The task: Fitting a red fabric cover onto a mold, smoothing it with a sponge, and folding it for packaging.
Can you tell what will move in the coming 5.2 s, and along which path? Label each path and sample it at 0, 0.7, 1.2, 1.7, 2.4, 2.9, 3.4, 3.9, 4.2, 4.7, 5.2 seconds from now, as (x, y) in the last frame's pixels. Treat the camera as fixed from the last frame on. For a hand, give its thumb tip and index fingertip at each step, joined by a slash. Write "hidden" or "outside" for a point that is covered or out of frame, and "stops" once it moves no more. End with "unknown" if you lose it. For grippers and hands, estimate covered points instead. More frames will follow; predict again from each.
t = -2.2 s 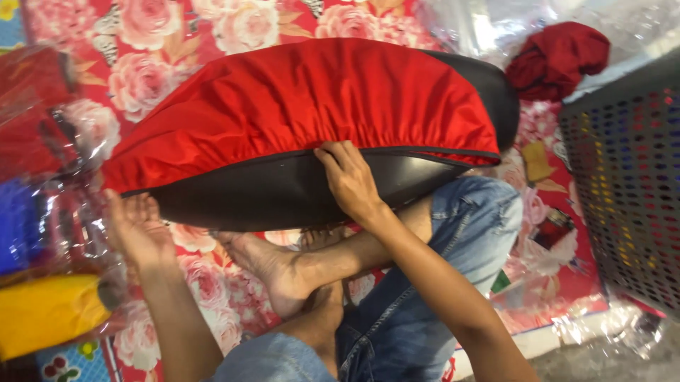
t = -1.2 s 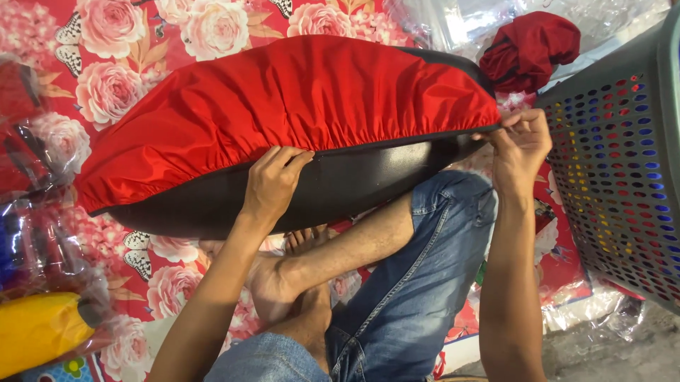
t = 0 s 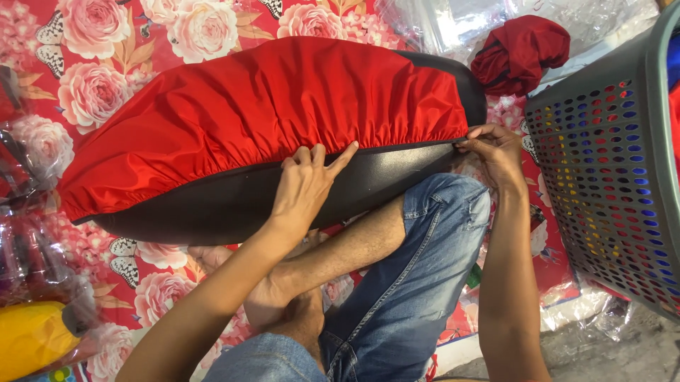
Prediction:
red fabric seat cover with black elastic trim: (271, 104) (275, 103) (271, 108) (272, 110) (284, 108) (262, 116) (172, 150) (254, 118) (267, 111) (268, 112) (275, 115)
left hand: (322, 166)/(357, 145) (325, 172)/(360, 146) (301, 178)/(319, 144) (298, 179)/(303, 156) (67, 213)/(85, 224) outside/(14, 267) outside (360, 130)/(361, 123) (262, 179)/(247, 151) (223, 188)/(221, 185) (223, 191)/(225, 189)
right hand: (459, 141)/(471, 133) (457, 136)/(468, 133) (459, 148)/(466, 140) (437, 143)/(440, 125) (271, 198)/(271, 147) (258, 206)/(250, 155) (217, 237)/(202, 181) (374, 94)/(375, 93) (366, 116)/(380, 102) (373, 105)/(387, 88) (396, 122)/(414, 101)

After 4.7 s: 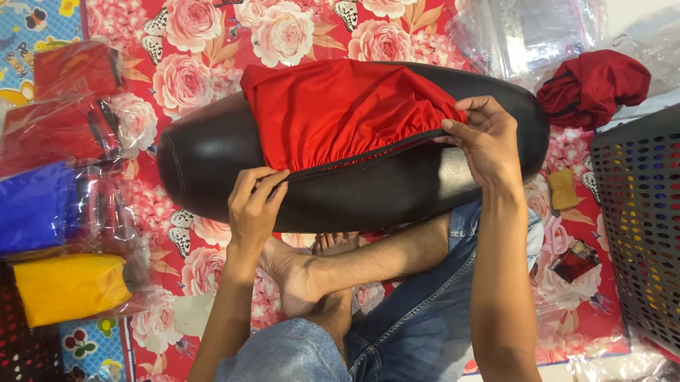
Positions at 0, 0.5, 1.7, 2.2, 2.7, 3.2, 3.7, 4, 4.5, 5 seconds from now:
red fabric seat cover with black elastic trim: (340, 115) (345, 118) (345, 120) (347, 121) (348, 120) (354, 120) (357, 119) (358, 123) (352, 116) (351, 120)
left hand: (288, 178)/(288, 175) (288, 181)/(290, 179) (285, 183)/(289, 180) (284, 184)/(289, 180) (285, 185)/(291, 181) (280, 174)/(282, 170) (260, 82)/(262, 72) (256, 70)/(258, 70) (266, 48)/(265, 62) (264, 58)/(263, 73)
right hand: (440, 120)/(456, 105) (458, 139)/(480, 121) (462, 148)/(471, 138) (462, 158)/(466, 152) (464, 164)/(470, 148) (459, 159)/(457, 153) (313, 182)/(304, 144) (294, 197)/(282, 154) stops

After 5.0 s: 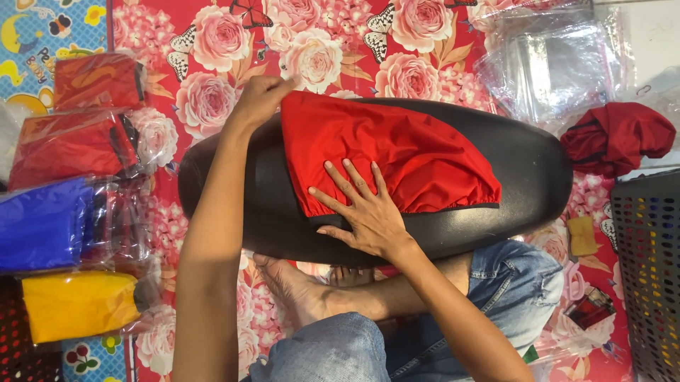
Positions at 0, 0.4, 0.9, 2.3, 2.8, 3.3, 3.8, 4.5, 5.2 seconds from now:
red fabric seat cover with black elastic trim: (377, 155) (382, 160) (386, 165) (382, 159) (385, 155) (386, 152) (384, 154) (388, 158) (392, 161)
left hand: (293, 87)/(290, 100) (287, 148)/(279, 160) (327, 239)/(299, 214) (386, 219)/(382, 208) (385, 208)/(381, 203) (385, 204)/(381, 200) (382, 207)/(381, 205) (381, 204)/(383, 203) (380, 215)/(383, 211)
right hand: (316, 233)/(307, 188) (318, 235)/(312, 186) (475, 209)/(503, 188) (488, 203)/(492, 199) (488, 202)/(493, 198) (502, 197)/(499, 194) (490, 203)/(493, 201) (446, 213)/(447, 209) (436, 216)/(435, 216)

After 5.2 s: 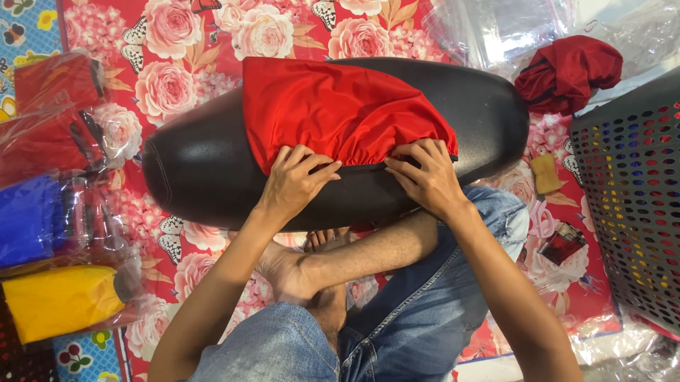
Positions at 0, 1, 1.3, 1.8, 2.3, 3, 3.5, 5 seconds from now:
red fabric seat cover with black elastic trim: (338, 115) (338, 117) (338, 117) (336, 116) (336, 117) (344, 165) (343, 177) (346, 150)
left hand: (335, 171)/(337, 167) (311, 174)/(316, 173) (311, 173)/(315, 172) (311, 172)/(313, 171) (303, 172)/(306, 171) (280, 166)/(288, 165) (297, 237)/(318, 228) (319, 169)/(316, 184)
right hand: (388, 164)/(387, 164) (378, 166)/(374, 166) (380, 164)/(375, 167) (447, 151)/(453, 151) (433, 176)/(445, 169) (360, 294)/(367, 269) (333, 307)/(338, 304) (355, 152)/(367, 166)

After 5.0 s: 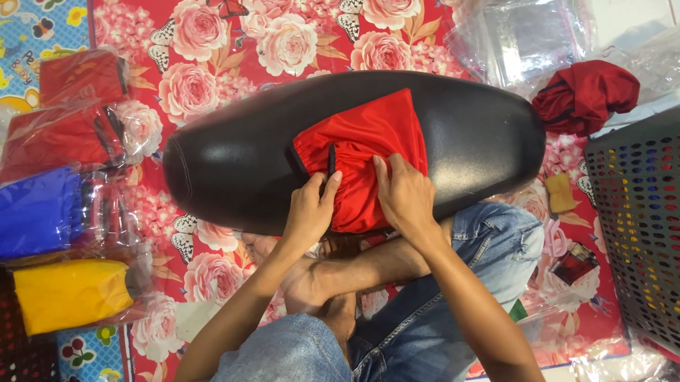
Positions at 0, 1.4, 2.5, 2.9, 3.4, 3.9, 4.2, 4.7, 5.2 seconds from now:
left hand: (340, 174)/(334, 189) (372, 195)/(369, 159) (371, 195)/(364, 164) (369, 197)/(359, 170) (360, 200)/(358, 175) (364, 186)/(368, 157) (354, 198)/(361, 191) (342, 239)/(348, 211) (326, 163)/(321, 148)
right hand: (376, 159)/(386, 174) (413, 124)/(413, 129) (335, 135)/(329, 116) (323, 150)/(311, 124) (305, 171)/(289, 142) (366, 238)/(362, 220) (379, 233)/(364, 219) (387, 230)/(376, 216) (399, 181)/(405, 165)

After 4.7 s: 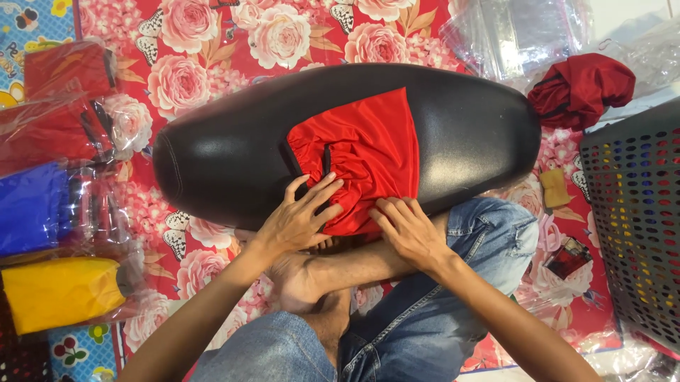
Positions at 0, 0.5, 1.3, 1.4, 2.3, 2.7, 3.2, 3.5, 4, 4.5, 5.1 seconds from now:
red fabric seat cover with black elastic trim: (358, 159) (358, 147) (350, 142) (350, 141) (349, 139) (354, 138) (352, 136) (353, 138) (356, 138) (357, 131) (347, 139)
left hand: (336, 234)/(342, 206) (319, 157)/(314, 142) (318, 130)/(306, 132) (318, 129)/(305, 134) (334, 119)/(329, 102) (366, 156)/(353, 112) (363, 158)/(354, 116) (357, 159)/(352, 116) (365, 159)/(352, 116) (353, 160)/(350, 119) (335, 146)/(328, 114)
right hand: (381, 225)/(371, 211) (393, 175)/(400, 159) (402, 100)/(400, 123) (403, 97)/(403, 122) (393, 99)/(399, 113) (392, 98)/(399, 113) (385, 111)/(389, 98) (340, 141)/(352, 104) (382, 117)/(398, 80) (325, 151)/(329, 111) (348, 143)/(358, 103)

